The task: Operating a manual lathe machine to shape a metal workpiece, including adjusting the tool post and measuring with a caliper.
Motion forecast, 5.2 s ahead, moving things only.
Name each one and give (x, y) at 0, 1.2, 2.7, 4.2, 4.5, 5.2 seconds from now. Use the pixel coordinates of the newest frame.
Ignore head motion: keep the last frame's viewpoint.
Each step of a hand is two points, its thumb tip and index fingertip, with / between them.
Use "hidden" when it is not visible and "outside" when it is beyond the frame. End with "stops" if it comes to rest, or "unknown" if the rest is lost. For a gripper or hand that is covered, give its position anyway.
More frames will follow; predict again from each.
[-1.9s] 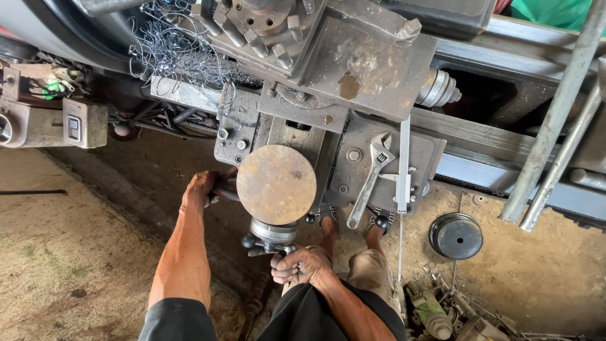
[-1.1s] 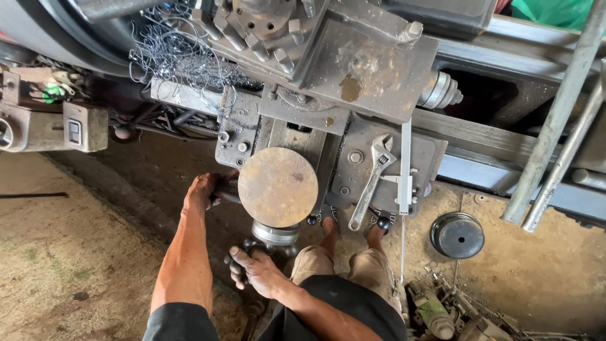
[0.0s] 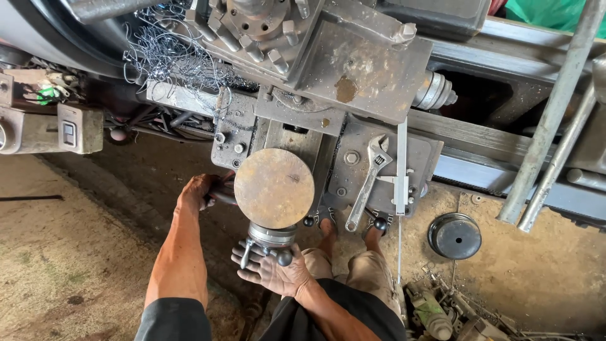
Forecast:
cross-slide ball crank handle: (266, 251) (267, 251) (290, 247) stops
red-spoked carriage handwheel: (223, 191) (224, 194) (242, 193) (252, 196) stops
left hand: (218, 180)/(219, 185) (200, 192)/(216, 205) (209, 205)/(210, 207) unknown
right hand: (292, 239)/(240, 245) (291, 243)/(250, 246) (470, 236)/(473, 237) (521, 264)/(529, 268) (597, 218)/outside (585, 171)/outside

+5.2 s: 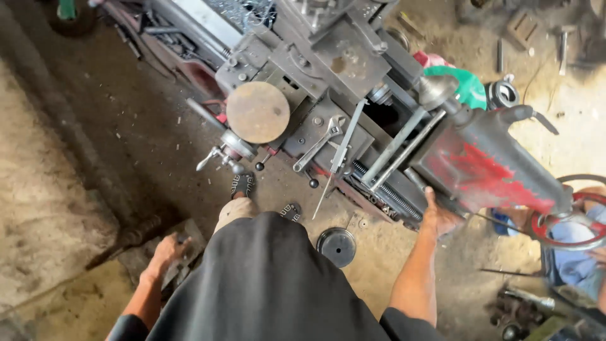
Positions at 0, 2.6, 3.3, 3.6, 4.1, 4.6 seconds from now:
dark metal rod tool: hidden hidden outside outside (240, 17) (125, 114)
right hand: (426, 186)/(464, 213) (291, 189)/(290, 191) (287, 193)/(287, 196) (298, 189)/(295, 194) (318, 193)/(317, 198) (331, 170)/(327, 178)

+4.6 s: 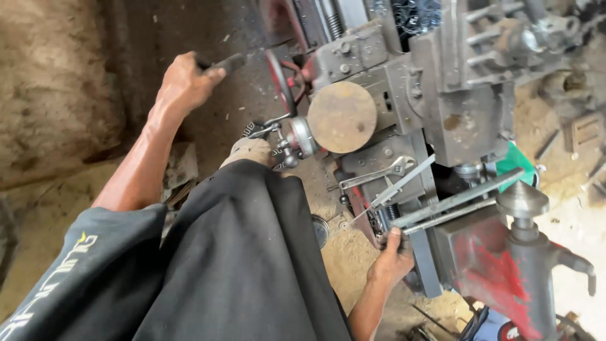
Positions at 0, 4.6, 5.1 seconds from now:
left hand: (222, 69)/(210, 72) outside unknown
right hand: (396, 230)/(387, 233) (378, 227)/(370, 223) (378, 217)/(371, 214)

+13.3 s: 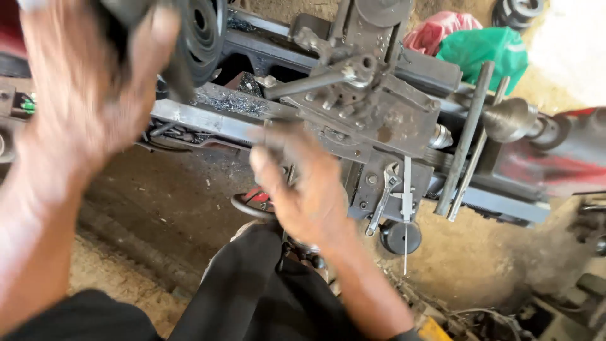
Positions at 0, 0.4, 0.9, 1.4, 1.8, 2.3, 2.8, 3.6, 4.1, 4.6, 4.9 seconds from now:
short steel pipe: hidden (182, 231) (189, 251) (193, 245) (186, 262) (197, 276) (207, 307) (196, 282) (478, 256) (522, 193) (516, 193)
gray metal disc with center hole: (200, 21) (207, 33) (212, 42) (215, 48) outside (103, 274) hidden hidden hidden hidden hidden
right hand: (258, 153)/(249, 131) (207, 24)/(198, 23) (210, 36)/(204, 39) (221, 27)/(224, 37) outside (113, 265)/(135, 254) outside (221, 320)/(229, 305) (498, 258)/(486, 258) (529, 199)/(532, 195) (452, 208)/(453, 207)

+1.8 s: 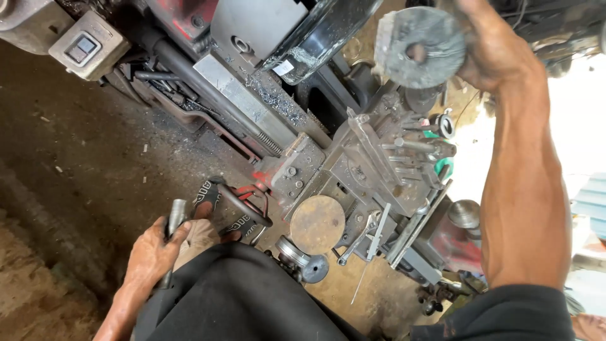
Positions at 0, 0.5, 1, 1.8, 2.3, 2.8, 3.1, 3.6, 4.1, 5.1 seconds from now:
adjustable wrench: (360, 239) (360, 239) (360, 239) (360, 239) (360, 239) (360, 239) (360, 239) (369, 237) (317, 220) (326, 129)
short steel pipe: (170, 242) (142, 258) (129, 298) (196, 270) (411, 301) (433, 261) stops
gray metal disc with center hole: (419, 48) (142, 239) hidden hidden hidden hidden hidden hidden hidden hidden
left hand: (188, 222)/(178, 232) (140, 254)/(131, 254) (122, 289)/(121, 299) (224, 273)/(207, 270) (353, 337)/(349, 320) (302, 330)/(298, 318) (314, 310)/(309, 301) (305, 265)/(295, 258) (333, 225)/(323, 223) (310, 115)/(342, 100)
right hand: (446, 2)/(416, 26) (151, 230)/(180, 226) outside (263, 318)/(249, 304) (428, 306)/(423, 305) (439, 267)/(440, 265) (411, 261)/(407, 260) (365, 248)/(364, 250) (316, 248)/(310, 246) (358, 108)/(344, 106)

